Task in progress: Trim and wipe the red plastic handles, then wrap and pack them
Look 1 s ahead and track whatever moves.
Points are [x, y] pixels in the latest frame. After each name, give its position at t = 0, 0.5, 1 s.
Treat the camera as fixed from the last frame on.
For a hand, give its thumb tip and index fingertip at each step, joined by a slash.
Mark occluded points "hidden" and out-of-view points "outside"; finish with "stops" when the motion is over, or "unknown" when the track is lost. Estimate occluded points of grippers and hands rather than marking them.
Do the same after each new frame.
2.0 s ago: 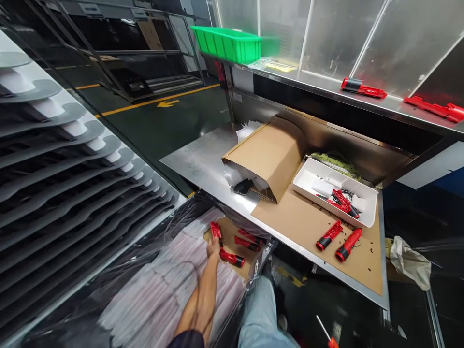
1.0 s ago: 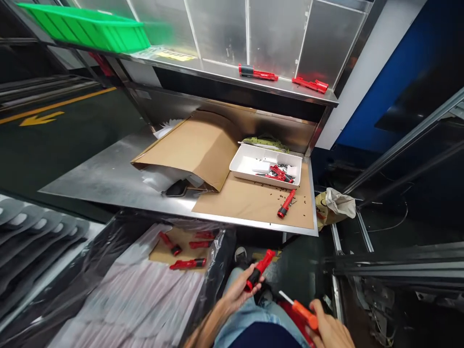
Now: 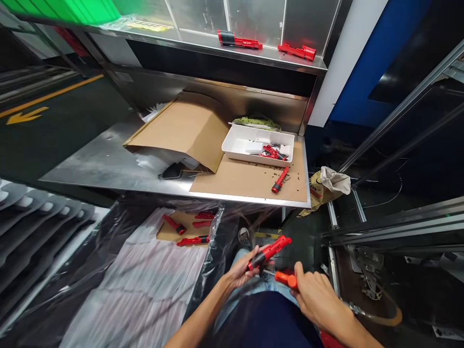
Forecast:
orange-handled screwdriver: [284, 278] [303, 259] [300, 253]
red handle with black grip: [269, 253] [263, 252] [258, 238]
left hand: [261, 247]/[269, 245] [252, 252]/[259, 246] [249, 246]/[256, 240]
right hand: [303, 282]/[298, 267] [315, 266]/[314, 259] [307, 270]/[306, 264]

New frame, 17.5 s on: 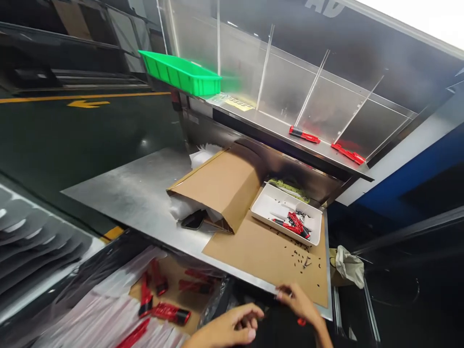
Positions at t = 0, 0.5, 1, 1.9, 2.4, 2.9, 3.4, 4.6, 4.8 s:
red handle with black grip: [288, 226] [286, 225] [294, 229] [316, 238] [321, 221] [328, 220] [330, 222] [336, 219] [337, 219]
metal nail clipper: [307, 263] [307, 263] [307, 263] [307, 263] [320, 262] [341, 261] [347, 254] [336, 251] [336, 252]
right hand: [278, 294]/[275, 291] [288, 225]/[290, 221] unknown

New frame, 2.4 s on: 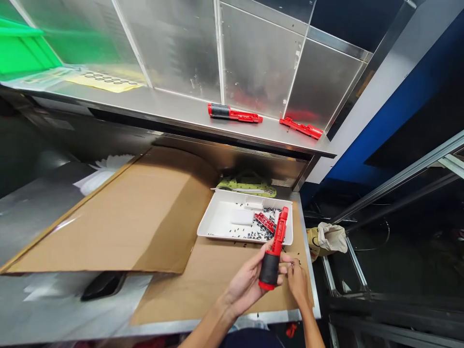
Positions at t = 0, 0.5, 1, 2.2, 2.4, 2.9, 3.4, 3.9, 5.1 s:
red handle with black grip: [274, 249] [279, 254] [279, 262] [286, 260] [287, 260] [288, 263] [289, 267] [290, 270] [293, 270]
metal nail clipper: [295, 273] [314, 281] [311, 307] [295, 306] [295, 307] [319, 320] [301, 315] [302, 319] [306, 317]
left hand: [268, 244]/[281, 240] [274, 249]/[286, 254] [275, 254]/[286, 269] [285, 258]/[293, 264] [286, 258]/[294, 265] [286, 255]/[295, 267] [288, 258]/[297, 273] [290, 261]/[297, 273] [292, 260]/[301, 275]
right hand: [286, 261]/[286, 264] [323, 276]/[312, 277] [309, 316]/[334, 298] [295, 311]/[300, 315] [295, 311]/[300, 318] [309, 324]/[321, 333] [298, 317]/[305, 326] [304, 323]/[310, 331] [304, 320]/[309, 326]

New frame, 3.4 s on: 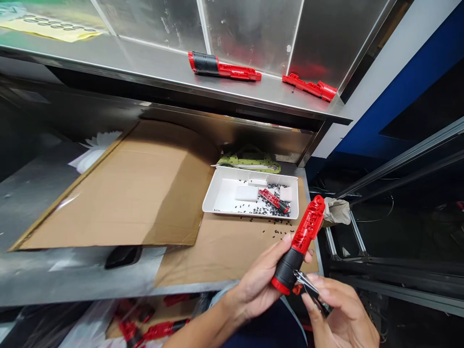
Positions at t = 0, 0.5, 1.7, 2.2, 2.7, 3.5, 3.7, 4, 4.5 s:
metal nail clipper: [310, 289] [311, 293] [316, 290] [314, 290] [315, 288] [320, 291] [318, 292] [317, 291] [321, 291]
left hand: [295, 234]/[305, 248] [298, 237]/[305, 248] [300, 236]/[309, 250] [300, 236]/[309, 248] [302, 236]/[312, 248] [303, 237]/[313, 249] [304, 237]/[314, 252] [303, 235]/[315, 255] [299, 231]/[315, 254]
right hand: [308, 291]/[315, 300] [314, 296]/[321, 305] [313, 293]/[320, 300] [313, 293]/[319, 300] [312, 290]/[320, 299] [321, 296]/[329, 302] [315, 294]/[321, 301] [315, 292]/[320, 299] [320, 295]/[329, 303]

